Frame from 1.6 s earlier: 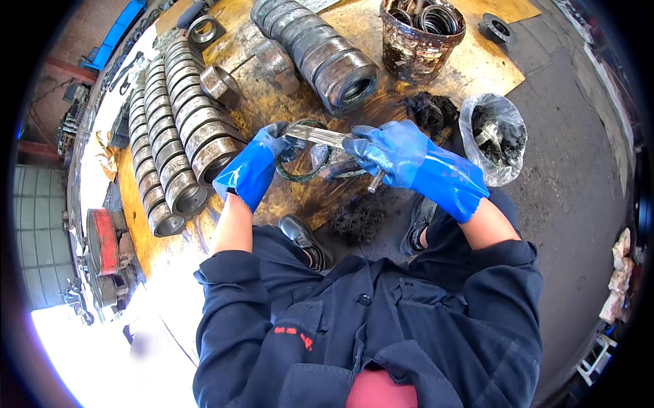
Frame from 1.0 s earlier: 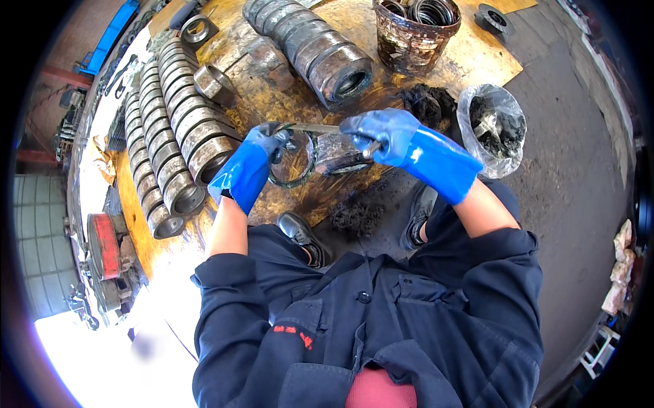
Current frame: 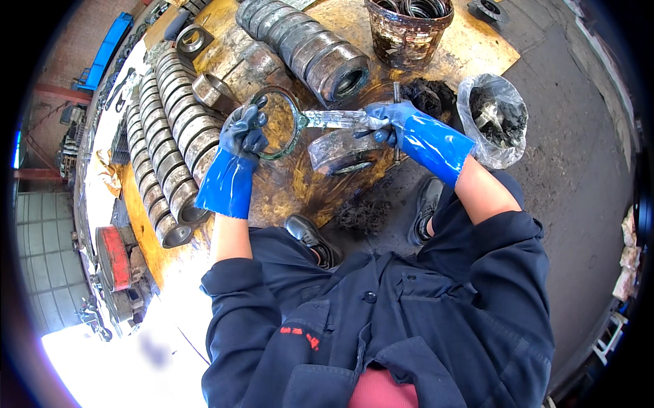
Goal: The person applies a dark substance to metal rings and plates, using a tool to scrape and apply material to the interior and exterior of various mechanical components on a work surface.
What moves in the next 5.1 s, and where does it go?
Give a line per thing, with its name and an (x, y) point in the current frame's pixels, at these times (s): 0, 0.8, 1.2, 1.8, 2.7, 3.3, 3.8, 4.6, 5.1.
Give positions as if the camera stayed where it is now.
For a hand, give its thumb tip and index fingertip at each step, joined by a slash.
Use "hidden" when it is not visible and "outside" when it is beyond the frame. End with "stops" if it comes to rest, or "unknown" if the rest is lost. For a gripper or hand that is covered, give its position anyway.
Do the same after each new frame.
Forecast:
thin greasy metal ring: (273, 122) (267, 94) (264, 96) (281, 113) (252, 97) (267, 100) (295, 120) (291, 122) (307, 127)
flat metal scraper with crossbar handle: (345, 119) (331, 145) (448, 54) (485, 147) (336, 104) (340, 95) (325, 97) (348, 101) (371, 73)
left hand: (249, 116)/(261, 103) (234, 102)/(244, 85) (231, 102)/(239, 88) (258, 106)/(266, 96) (221, 110)/(227, 97) (234, 106)/(242, 94) (267, 107)/(275, 98) (281, 115)/(284, 104) (309, 114)/(312, 106)
right hand: (371, 111)/(366, 115) (367, 144)/(377, 148) (505, 93)/(477, 87) (491, 167)/(491, 165) (373, 111)/(353, 118) (375, 109)/(355, 114) (375, 104)/(354, 106) (380, 108)/(365, 111) (425, 74)/(412, 79)

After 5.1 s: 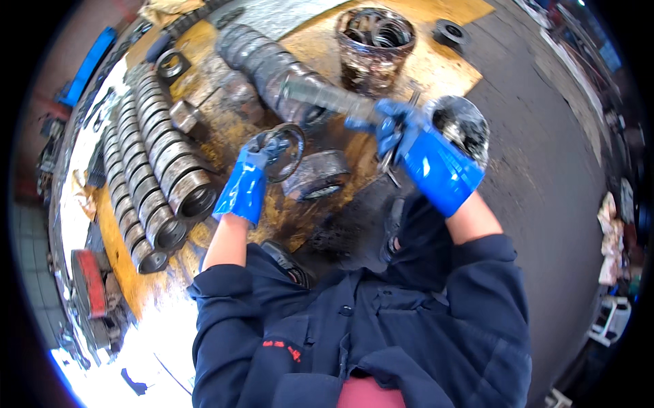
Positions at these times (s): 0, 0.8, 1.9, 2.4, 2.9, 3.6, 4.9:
thin greasy metal ring: (282, 153) (291, 155) (298, 158) (296, 166) (291, 166) (285, 163) (282, 166)
flat metal scraper with crossbar handle: (340, 101) (447, 171) (319, 157) (316, 189) (315, 161) (310, 146) (336, 172)
left hand: (283, 140)/(286, 133) (280, 157)/(280, 149) (289, 190)/(283, 178) (286, 157)/(278, 148) (276, 157)/(275, 155) (272, 155)/(270, 153) (267, 163)/(269, 163)
right hand: (389, 100)/(378, 105) (461, 182)/(459, 181) (348, 159)/(333, 162) (333, 183)/(326, 188) (347, 184)/(331, 168) (353, 158)/(328, 145) (357, 168)/(353, 174)

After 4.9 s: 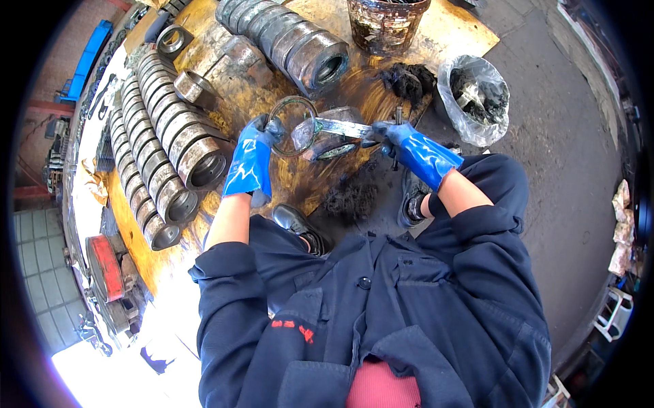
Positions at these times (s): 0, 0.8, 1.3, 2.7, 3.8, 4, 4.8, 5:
thin greasy metal ring: (292, 126) (292, 129) (285, 131) (277, 98) (263, 90) (254, 89) (272, 100) (272, 92)
flat metal scraper with crossbar handle: (349, 130) (344, 160) (421, 48) (308, 95) (343, 74) (322, 105) (310, 100) (304, 121)
left hand: (276, 124)/(278, 124) (276, 131)/(279, 128) (270, 131)/(273, 131) (256, 106)/(261, 104) (246, 102)/(249, 100) (241, 100)/(241, 97) (256, 106)/(259, 105) (255, 102)/(257, 99)
right hand: (372, 126)/(368, 132) (368, 157)/(360, 158) (470, 65)/(465, 71) (345, 105)/(332, 89) (347, 92)/(346, 91) (338, 106)/(336, 106) (339, 114)/(327, 99) (326, 125)/(318, 121)

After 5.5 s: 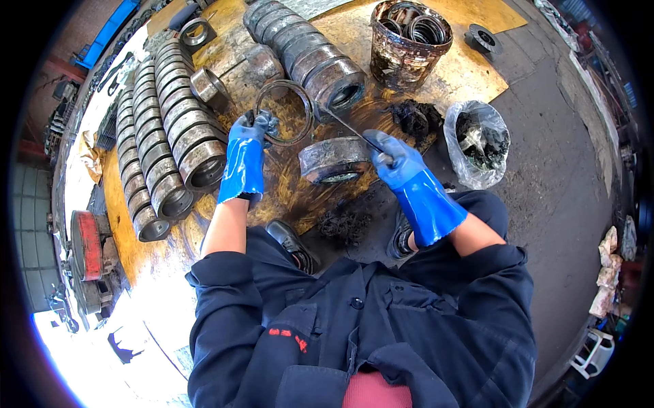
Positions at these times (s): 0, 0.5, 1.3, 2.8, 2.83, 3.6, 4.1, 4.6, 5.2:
thin greasy metal ring: (283, 112) (280, 109) (294, 118) (319, 138) (315, 139) (341, 65) outside hidden hidden
flat metal scraper with crossbar handle: (349, 128) (336, 129) (348, 98) (501, 160) (500, 144) (357, 47) outside (460, 2) (388, 123)
left hand: (265, 114)/(268, 115) (264, 112)/(267, 113) (262, 117)/(270, 115) (305, 137)/(306, 139) (303, 138)/(304, 140) (308, 120)/(301, 105) (298, 135)/(289, 121) (285, 119)/(276, 105) (316, 177)/(294, 148)
right hand: (374, 155)/(366, 141) (360, 153)/(354, 137) (400, 121)/(376, 98) (512, 176)/(505, 172) (512, 165)/(504, 161) (396, 61)/(370, 68) outside (475, 31)/(450, 17) (410, 118)/(399, 129)

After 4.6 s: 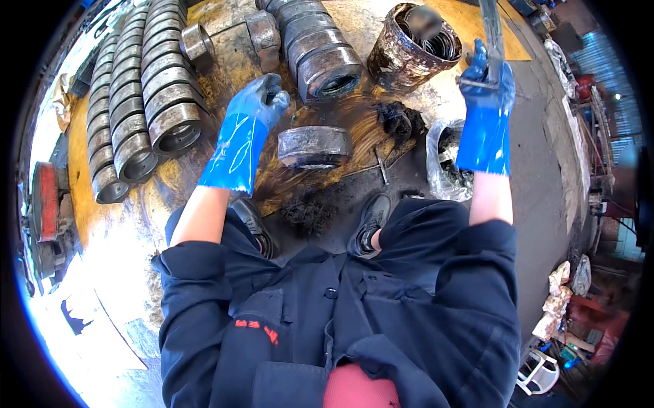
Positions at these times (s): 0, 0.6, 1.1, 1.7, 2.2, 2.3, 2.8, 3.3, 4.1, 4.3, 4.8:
flat metal scraper with crossbar handle: (492, 31) (380, 124) (431, 85) (420, 85) (368, 150) (359, 144) (345, 149) (321, 159) (319, 138) (369, 124) (327, 116)
thick metal bearing housing: (315, 147) (315, 147) (314, 142) (317, 125) (308, 123) stops
left hand: (274, 97)/(267, 79) (291, 162)/(274, 128) (291, 141)/(287, 126) (295, 109)/(292, 94) (245, 74)/(243, 73) (241, 88)/(236, 85) (238, 99)/(229, 92) (231, 103)/(221, 95) (227, 106)/(219, 100) (235, 100)/(227, 96) (237, 103)/(229, 98)
right hand: (495, 62)/(475, 41) (404, 125)/(389, 131) (459, 118)/(448, 109) (441, 109)/(423, 103) (370, 153)/(371, 148) (375, 148)/(376, 143) (366, 153)/(363, 148) (338, 168)/(337, 161) (344, 148)/(343, 145) (392, 140)/(384, 140) (352, 117)/(352, 118)

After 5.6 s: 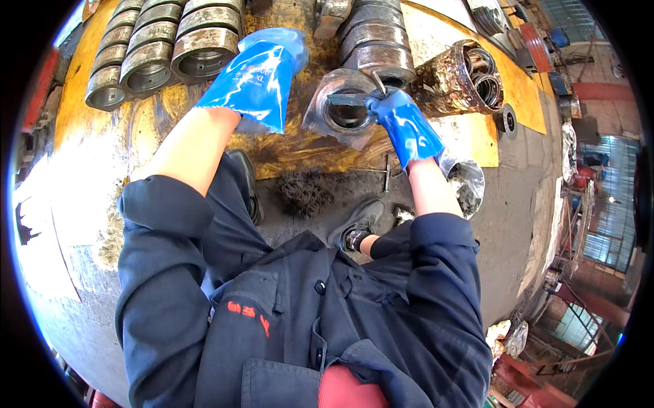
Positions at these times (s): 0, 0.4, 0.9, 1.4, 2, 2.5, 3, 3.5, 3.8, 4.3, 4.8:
flat metal scraper with crossbar handle: (355, 100) (379, 111) (393, 136) (377, 137) (390, 125) (446, 195) (462, 191) (399, 146) (393, 148) (411, 154) (389, 156)
thick metal bearing housing: (344, 106) (344, 106) (344, 106) (344, 106) (344, 106) (344, 106) (344, 106) (343, 108) (343, 110) (332, 133) (332, 130)
left hand: (304, 49)/(293, 39) (299, 50)/(288, 35) (294, 57)/(291, 38) (302, 55)/(291, 41) (296, 60)/(294, 47) (293, 57)/(284, 49) (329, 69)/(318, 62) (362, 68)/(348, 69) (359, 70)/(348, 73) (327, 102)/(326, 95) (330, 100)/(327, 94)
right hand: (368, 99)/(369, 101) (392, 114)/(393, 113) (410, 144)/(409, 140) (395, 148)/(393, 144) (408, 134)/(403, 134) (448, 204)/(447, 205) (467, 201)/(463, 200) (410, 148)/(409, 159) (400, 153)/(401, 159) (423, 158)/(415, 163) (409, 155)/(402, 159)

